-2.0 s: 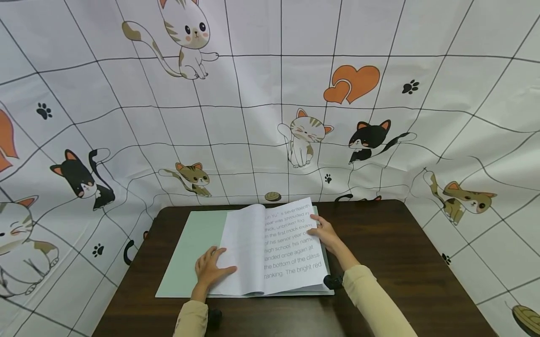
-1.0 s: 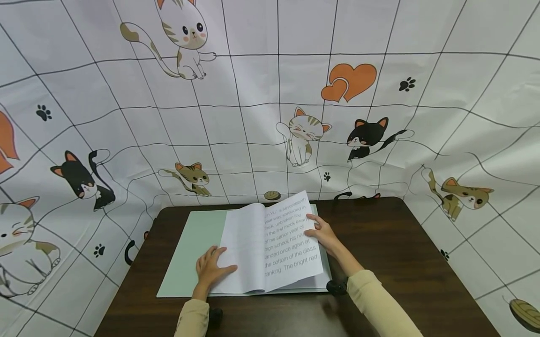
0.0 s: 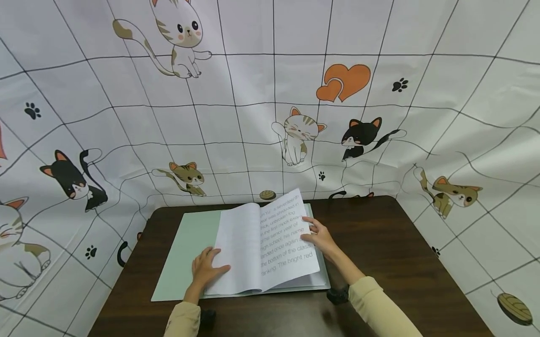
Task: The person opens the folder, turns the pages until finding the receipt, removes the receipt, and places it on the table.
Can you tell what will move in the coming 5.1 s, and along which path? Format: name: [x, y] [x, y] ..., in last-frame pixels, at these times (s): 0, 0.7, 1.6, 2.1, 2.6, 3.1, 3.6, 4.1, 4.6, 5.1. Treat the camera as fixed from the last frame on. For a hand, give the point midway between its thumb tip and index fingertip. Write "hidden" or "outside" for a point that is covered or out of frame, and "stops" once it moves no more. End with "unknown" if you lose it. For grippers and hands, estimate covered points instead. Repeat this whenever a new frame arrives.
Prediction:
white printed page: [287, 241] [286, 240] [280, 238] [275, 235] [273, 235] [271, 235] [271, 235] [269, 236] [261, 241] [252, 244]
left hand: [222, 257] [224, 243] [263, 231] [282, 231] [285, 232] [283, 233] [281, 234] [272, 235] [259, 232] [244, 228]
right hand: [299, 226] [296, 227] [286, 224] [280, 224] [277, 225] [274, 226] [274, 226] [273, 225] [276, 227] [285, 225]

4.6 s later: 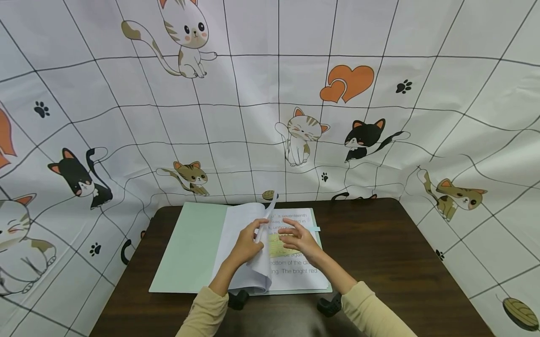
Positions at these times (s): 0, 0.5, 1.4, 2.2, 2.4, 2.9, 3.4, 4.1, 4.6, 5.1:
white printed page: [263, 241] [254, 244] [240, 243] [237, 248] stops
yellow paper receipt: [286, 245] [286, 245] [286, 245] [286, 245] [286, 245] [286, 245] [290, 232] [290, 231] [292, 230] [297, 229]
left hand: [262, 231] [246, 228] [221, 240] [217, 257] [217, 259] [216, 261] stops
right hand: [279, 227] [287, 225] [306, 224] [313, 227] [311, 227] [304, 231] [302, 237] stops

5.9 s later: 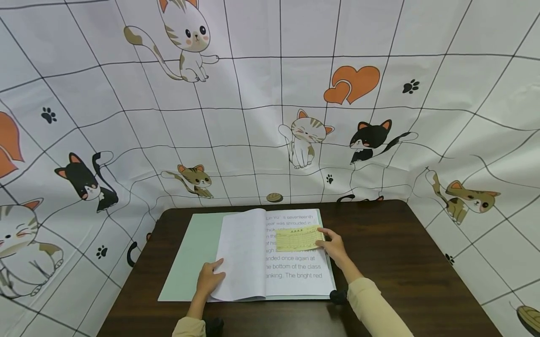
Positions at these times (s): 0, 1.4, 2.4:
yellow paper receipt: [300, 239] [323, 233] [345, 240]
right hand: [314, 235] [338, 231] [360, 237]

